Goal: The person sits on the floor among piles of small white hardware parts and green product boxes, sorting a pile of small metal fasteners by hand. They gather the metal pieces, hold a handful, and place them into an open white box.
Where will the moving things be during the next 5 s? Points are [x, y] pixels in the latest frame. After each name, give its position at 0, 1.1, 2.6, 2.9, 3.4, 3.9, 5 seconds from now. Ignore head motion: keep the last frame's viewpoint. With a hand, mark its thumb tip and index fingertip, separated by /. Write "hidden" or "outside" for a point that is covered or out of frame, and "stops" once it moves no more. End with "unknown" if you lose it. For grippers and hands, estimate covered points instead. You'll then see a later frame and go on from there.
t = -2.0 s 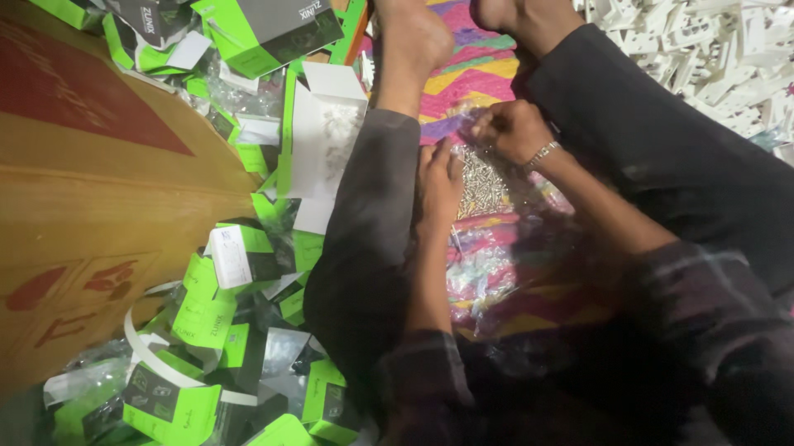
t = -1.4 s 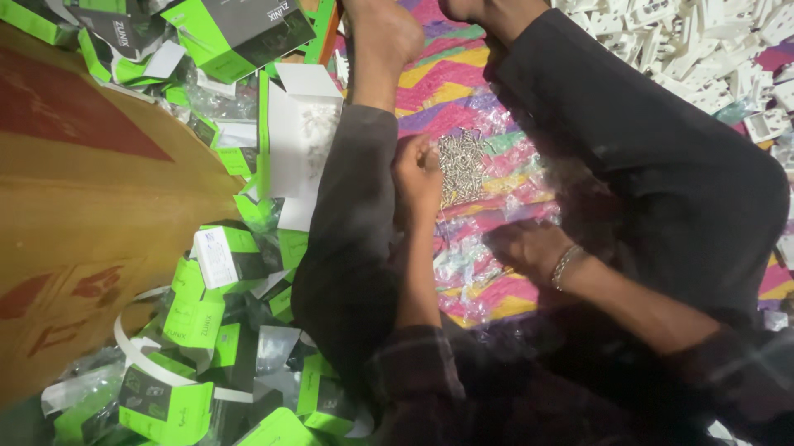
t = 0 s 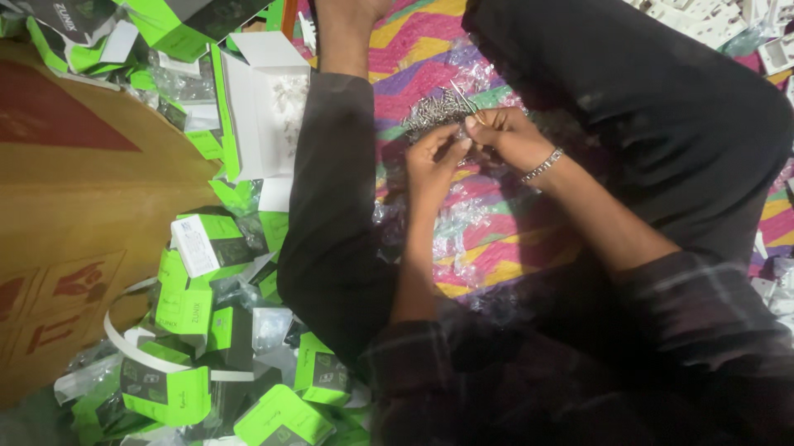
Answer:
thin screwdriver: [466, 103] [441, 180] hidden hidden hidden hidden hidden
left hand: [462, 139]/[461, 125] [430, 125]/[434, 123] [482, 157]/[494, 145] [431, 126]/[428, 124] [441, 126]/[446, 143] [464, 168]/[463, 171] [415, 136]/[414, 126]
right hand: [466, 123]/[473, 146] [468, 137]/[455, 115] [470, 79]/[465, 66] [441, 125]/[435, 119] [441, 116]/[443, 134] [448, 96]/[455, 106] [514, 236]/[514, 227]

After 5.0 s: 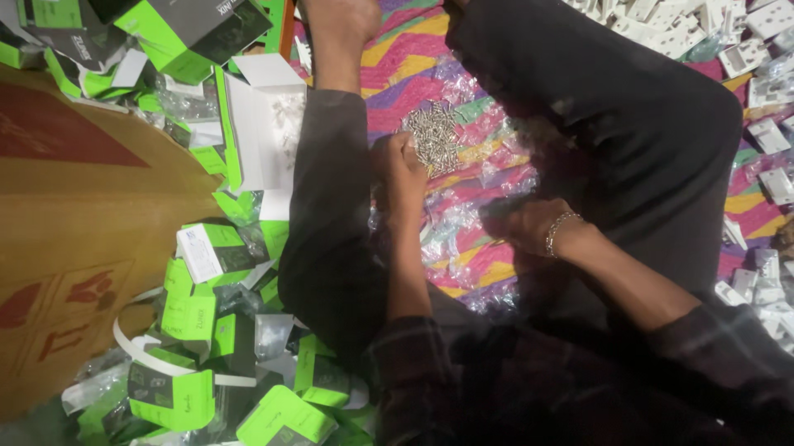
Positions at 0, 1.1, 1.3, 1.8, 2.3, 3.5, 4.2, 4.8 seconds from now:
crumpled clear plastic wrappers: [457, 82] [452, 66] [444, 64] outside outside stops
left hand: [410, 146]/[409, 136] [399, 125]/[398, 111] [393, 112]/[395, 93] [386, 55]/[363, 7] [410, 139]/[396, 118] [399, 131]/[402, 121] [403, 128]/[401, 121] [511, 285]/[511, 264]
right hand: [509, 238]/[509, 231] [453, 92]/[447, 78] [444, 93]/[432, 74] [438, 38]/[432, 27] [431, 168]/[410, 114] [449, 123]/[429, 102] [454, 136]/[451, 131] [546, 228]/[523, 228]

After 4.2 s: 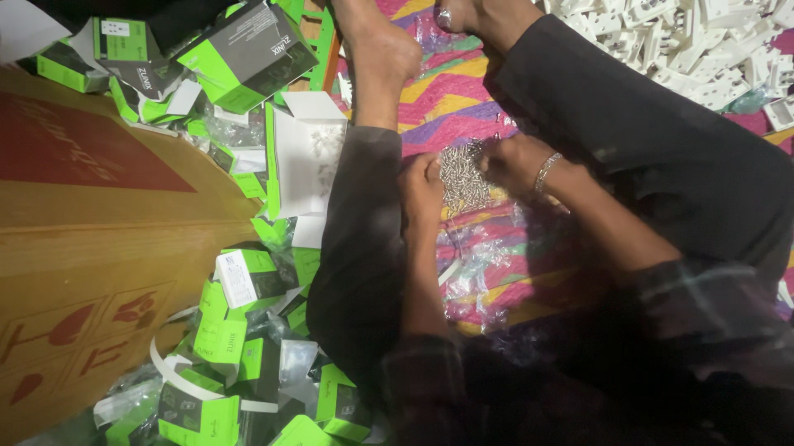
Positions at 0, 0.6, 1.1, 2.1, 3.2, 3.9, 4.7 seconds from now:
pile of small metal screws: [464, 177] [464, 177] [449, 184] hidden [480, 192] [712, 411] [676, 329]
left hand: [437, 162]/[436, 155] [541, 328]/[542, 306] [447, 219]/[441, 208] [439, 222]/[434, 217] [462, 205]/[461, 175] [692, 392]/[673, 334] [637, 299]/[655, 308]
right hand: [488, 173]/[485, 167] [581, 271]/[556, 269] [458, 218]/[433, 175] [446, 193]/[439, 179] [476, 145]/[470, 158] [700, 315]/[669, 334] [688, 297]/[671, 304]

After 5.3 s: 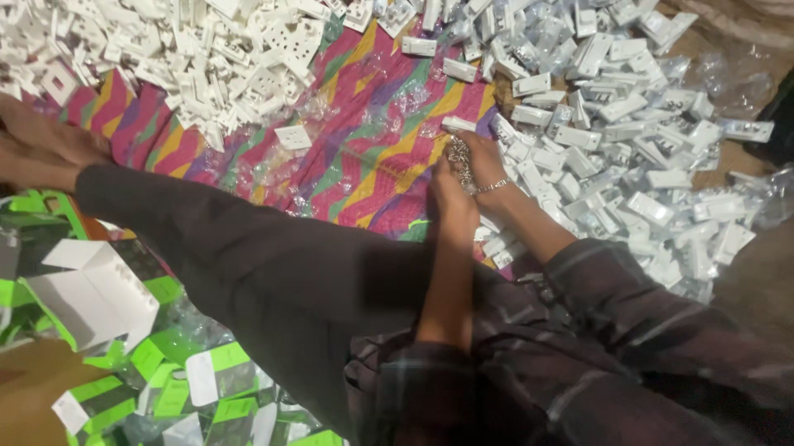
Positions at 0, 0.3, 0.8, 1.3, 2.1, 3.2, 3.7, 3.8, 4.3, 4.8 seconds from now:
heap of white switches: [595, 186] [595, 186] [595, 186] [595, 186] [595, 186] [595, 186] [589, 210] [580, 215] [594, 227] [612, 212]
left hand: [437, 147]/[452, 138] [444, 159]/[447, 149] [464, 169]/[463, 144] [458, 177]/[451, 144] [451, 157]/[441, 123] [429, 142]/[425, 120] [417, 160]/[408, 140] [422, 165]/[412, 146] [508, 229]/[477, 214] [556, 240]/[539, 223]
right hand: [459, 129]/[443, 130] [462, 123]/[452, 131] [465, 126]/[457, 132] [458, 131]/[451, 143] [424, 101]/[426, 95] [452, 83]/[452, 62] [513, 182]/[492, 143] [508, 197]/[489, 173] [517, 207]/[504, 175] [568, 149]/[562, 121]

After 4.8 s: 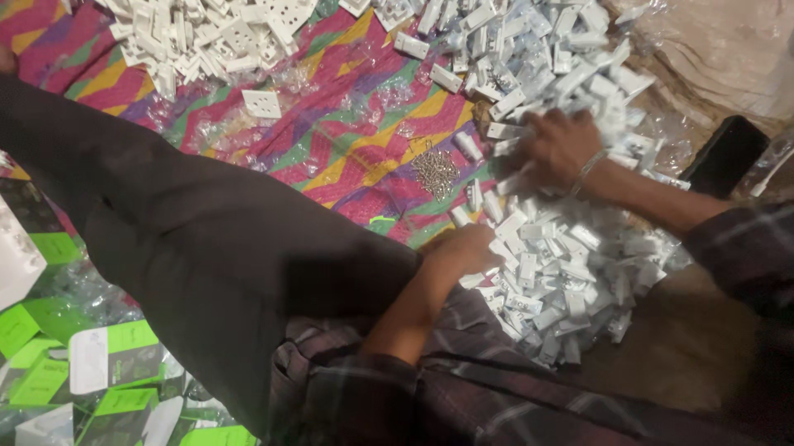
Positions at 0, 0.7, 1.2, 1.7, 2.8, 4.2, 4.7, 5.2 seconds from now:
thin screwdriver: hidden hidden hidden hidden hidden hidden [364, 181] [346, 142]
heap of white switches: [552, 242] [547, 236] [540, 244] [548, 244] [572, 247] [563, 251] [553, 250] [553, 250]
left hand: [498, 262]/[484, 244] [428, 196]/[419, 183] [425, 202]/[417, 188] [430, 198]/[422, 190] [432, 196]/[420, 194] [435, 190]/[424, 189] [425, 181]/[418, 179] [403, 149]/[394, 145]
right hand: [522, 179]/[520, 154] [480, 156]/[470, 136] [466, 141]/[466, 122] unknown

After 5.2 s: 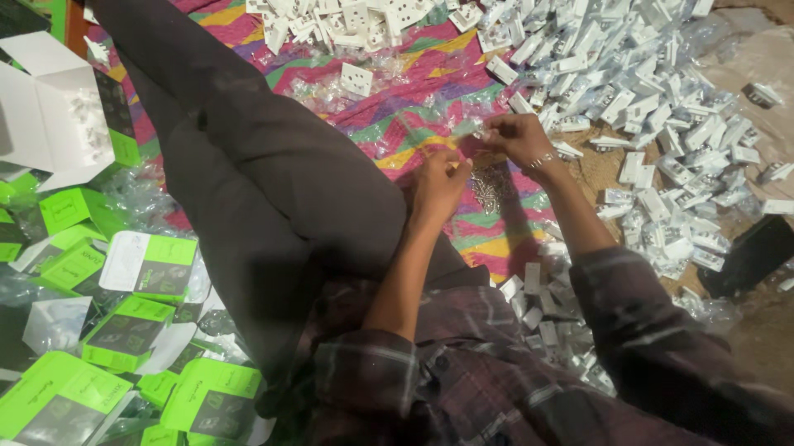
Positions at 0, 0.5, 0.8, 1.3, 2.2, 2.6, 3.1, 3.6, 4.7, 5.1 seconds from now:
small clear plastic packet: [476, 131] [464, 158] [461, 150] [453, 147] [465, 160] [456, 153] hidden hidden hidden hidden
small clear plastic packet: hidden hidden hidden hidden hidden hidden hidden [465, 180] [496, 180] [504, 184]
left hand: [467, 161]/[457, 156] [463, 157]/[460, 158] [460, 156]/[451, 160] [455, 146]/[452, 166] [463, 162]/[456, 175] [473, 178]/[464, 188] [458, 166]/[460, 164] [459, 175]/[463, 170] [485, 191]/[479, 179] [498, 187]/[494, 189]
right hand: [471, 130]/[470, 126] [467, 156]/[464, 159] [469, 150]/[460, 153] [459, 142]/[447, 142] [461, 143]/[457, 161] [468, 124]/[462, 142] [479, 231]/[480, 225] [469, 192]/[477, 173] [515, 180]/[515, 174] [516, 189]/[514, 177]

